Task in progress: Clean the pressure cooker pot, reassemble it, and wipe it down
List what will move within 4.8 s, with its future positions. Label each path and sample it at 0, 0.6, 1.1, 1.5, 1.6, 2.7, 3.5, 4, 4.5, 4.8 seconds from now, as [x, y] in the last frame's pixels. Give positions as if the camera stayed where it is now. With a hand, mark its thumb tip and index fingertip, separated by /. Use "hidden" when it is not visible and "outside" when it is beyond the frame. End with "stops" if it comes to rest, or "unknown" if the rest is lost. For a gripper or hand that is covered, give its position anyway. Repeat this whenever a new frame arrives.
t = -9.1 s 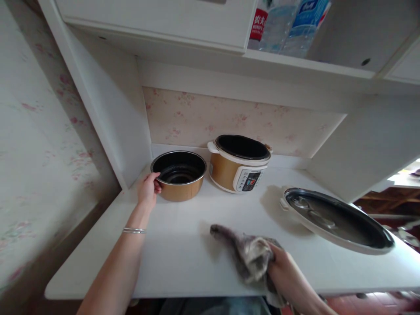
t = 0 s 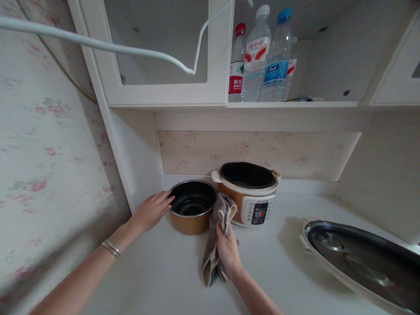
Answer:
gray patterned towel: [217, 238] [213, 231] [213, 227] [213, 226] [213, 226] [213, 227] [214, 228] [214, 226] [214, 226] [211, 231]
left hand: [170, 206]/[174, 199] [183, 217]/[189, 207] [186, 211]/[188, 207] [172, 201]/[176, 197] [172, 202]/[176, 201] [185, 205]/[188, 203] [178, 202]/[180, 199] [183, 206]/[183, 208] [175, 201]/[177, 199] [177, 204]/[178, 203]
right hand: [218, 223]/[219, 213] [208, 220]/[210, 209] stops

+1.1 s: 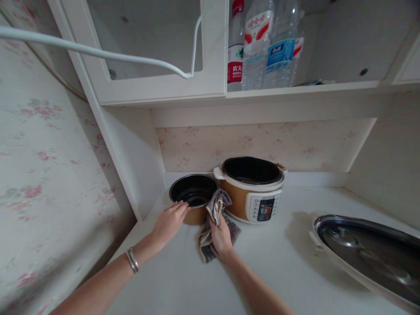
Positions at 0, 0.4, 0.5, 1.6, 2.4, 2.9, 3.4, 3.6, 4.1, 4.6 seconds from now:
gray patterned towel: [217, 225] [217, 224] [217, 224] [217, 226] [218, 226] [218, 224] [218, 225] [215, 229] [190, 252] [209, 242]
left hand: [188, 210]/[191, 206] [173, 200]/[178, 196] [174, 201]/[178, 200] [186, 204]/[190, 201] [180, 202]/[182, 198] [184, 205]/[185, 207] [176, 200]/[178, 197] [178, 203]/[180, 202] [170, 214]/[174, 208] [219, 242]/[213, 228]

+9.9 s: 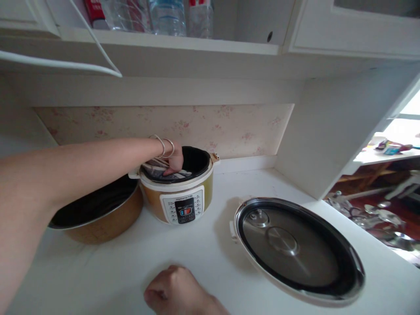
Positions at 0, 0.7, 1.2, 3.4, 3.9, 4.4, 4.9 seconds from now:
gray patterned towel: hidden [191, 159] [186, 166] [173, 287] stops
gold inner pot with black lining: [98, 213] [98, 213] [98, 213] [78, 214] outside [144, 131] [167, 153]
right hand: [152, 298]/[150, 311] [151, 298]/[149, 306] [149, 295]/[149, 309] [111, 208]/[122, 195] [56, 170]/[76, 149] [186, 117]/[184, 114] [200, 140]/[198, 138]

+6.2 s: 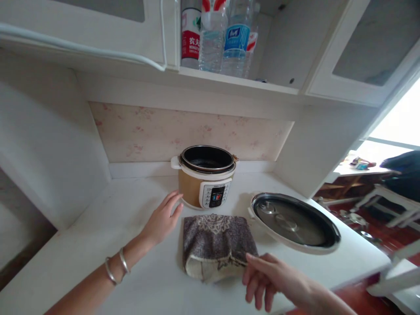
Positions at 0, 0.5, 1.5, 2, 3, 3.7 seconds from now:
white pressure cooker lid with metal underside: [294, 222] [294, 222] [294, 222] [294, 222] [290, 218] [272, 190]
left hand: [182, 205]/[183, 194] [205, 250]/[205, 233] [201, 249]/[204, 234] [200, 250]/[204, 234] [199, 249]/[204, 234] [176, 187]/[179, 179]
right hand: [244, 250]/[244, 284] [235, 261]/[227, 259] [231, 256]/[227, 249] [254, 259]/[248, 257] [301, 226]/[303, 213] [284, 177]/[282, 181]

